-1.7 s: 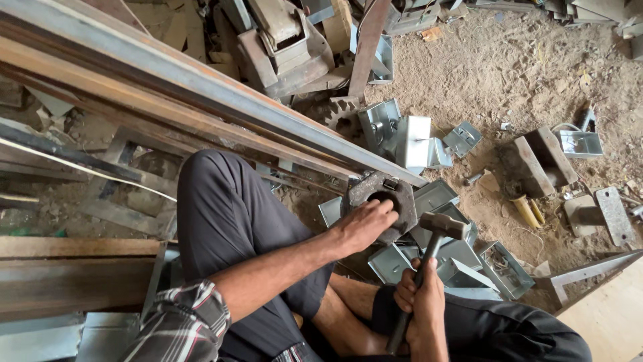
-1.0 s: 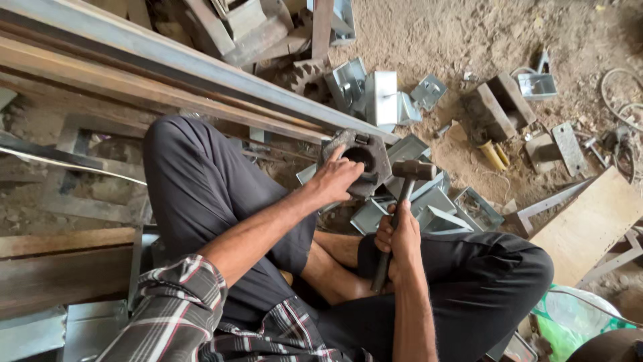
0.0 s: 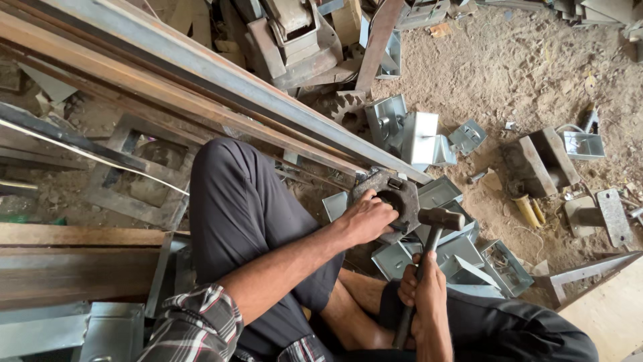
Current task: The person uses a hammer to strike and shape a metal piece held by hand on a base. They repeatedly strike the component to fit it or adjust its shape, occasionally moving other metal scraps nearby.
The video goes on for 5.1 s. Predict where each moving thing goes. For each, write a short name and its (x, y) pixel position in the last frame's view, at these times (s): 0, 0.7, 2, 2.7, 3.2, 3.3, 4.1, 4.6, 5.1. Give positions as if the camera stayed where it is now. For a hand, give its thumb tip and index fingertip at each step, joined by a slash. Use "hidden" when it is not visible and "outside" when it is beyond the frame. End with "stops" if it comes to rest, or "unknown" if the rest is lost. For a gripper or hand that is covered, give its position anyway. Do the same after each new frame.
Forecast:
hammer: (430, 246) (428, 235) (426, 233) (424, 231) (436, 195) (430, 184) (415, 176) (417, 172) (426, 176)
large hexagonal steel nut: (387, 205) (387, 201) (387, 202) (385, 203) (383, 192) (381, 192) (384, 203) stops
small shiny metal piece: (395, 184) hidden (400, 161) (400, 162) (397, 154) (395, 157) (397, 165) stops
left hand: (390, 232)/(388, 220) (403, 184)/(410, 171) (403, 178)/(404, 170) (402, 189)/(406, 172) (390, 182)/(401, 160) (386, 181)/(398, 162) (396, 190)/(399, 167) stops
right hand: (433, 254)/(413, 260) (430, 244)/(413, 252) (428, 242)/(409, 252) (425, 240)/(408, 250) (429, 215)/(415, 227) (429, 201)/(417, 215) (414, 189)/(416, 208) (416, 191)/(414, 207) (421, 196)/(417, 213)

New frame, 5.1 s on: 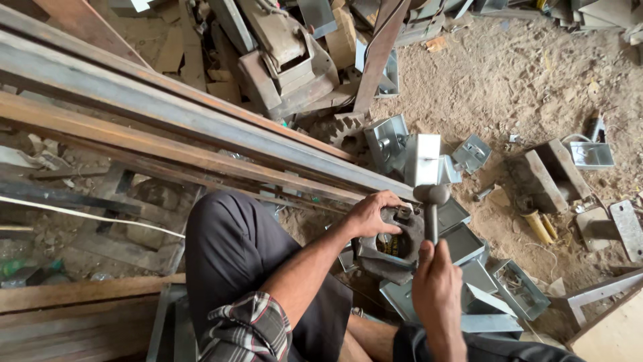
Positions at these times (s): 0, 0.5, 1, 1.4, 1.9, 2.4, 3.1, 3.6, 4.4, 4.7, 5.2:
hammer: (431, 223) (421, 228) (445, 218) (433, 218) (439, 215) (438, 243) (452, 279) (442, 275) (434, 271) stops
left hand: (399, 233)/(403, 207) (396, 233)/(401, 206) (401, 228)/(405, 201) (399, 229)/(403, 203) (396, 238)/(400, 211) (398, 231)/(402, 205) (408, 210)/(408, 198) (410, 216)/(411, 211) (398, 223)/(405, 219) (402, 224)/(407, 218) (404, 228)/(408, 216)
right hand: (427, 246)/(423, 264) (427, 246)/(426, 256) (440, 246)/(436, 263) (432, 242)/(431, 256) (435, 245)/(438, 258) (440, 265)/(427, 276) (456, 296)/(436, 308) (444, 293)/(428, 307) (435, 292)/(421, 305) stops

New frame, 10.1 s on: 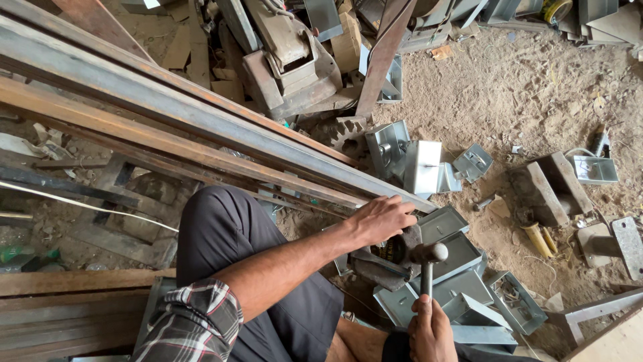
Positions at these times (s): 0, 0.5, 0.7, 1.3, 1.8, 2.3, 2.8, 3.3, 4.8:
hammer: (426, 278) (425, 279) (422, 270) (429, 272) (428, 277) (425, 277) (423, 275) (433, 253) (429, 271)
round-headed steel punch: hidden hidden hidden hidden (418, 189) (414, 212) (406, 217) (409, 220) (414, 228)
left hand: (399, 229)/(403, 223) (399, 222)/(405, 224) (390, 256)/(396, 237) (388, 246)/(383, 252) (409, 203)/(411, 189) (404, 220)/(419, 203) (408, 233)/(409, 217) (410, 236)/(413, 220) (411, 236)/(410, 226)
right hand: (427, 296)/(411, 312) (425, 294)/(411, 312) (422, 290)/(408, 305) (430, 288)/(416, 305) (426, 292)/(412, 308) (424, 297)/(411, 310) (420, 295)/(409, 310) (424, 272)/(418, 284) (426, 288)/(416, 305)

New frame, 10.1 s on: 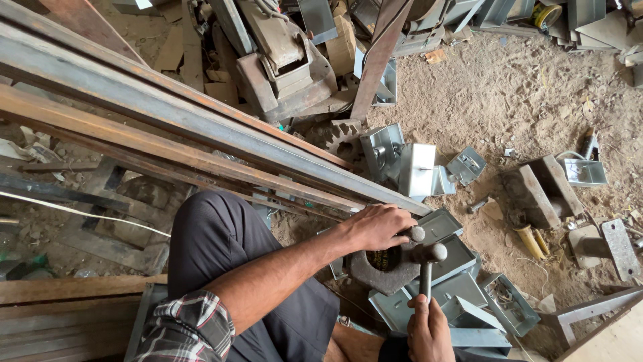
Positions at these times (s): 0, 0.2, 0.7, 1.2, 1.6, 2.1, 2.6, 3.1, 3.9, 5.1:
hammer: (425, 278) (425, 277) (426, 278) (425, 277) (426, 277) (425, 277) (429, 277) (427, 277) (440, 268) (491, 288)
right hand: (422, 295)/(408, 308) (421, 294)/(408, 309) (420, 294)/(408, 309) (417, 294)/(409, 309) (419, 295)/(410, 309) (419, 295)/(410, 308) (422, 296)/(412, 308) (419, 291)/(410, 307) (429, 285)/(424, 289) (462, 304)/(458, 308)

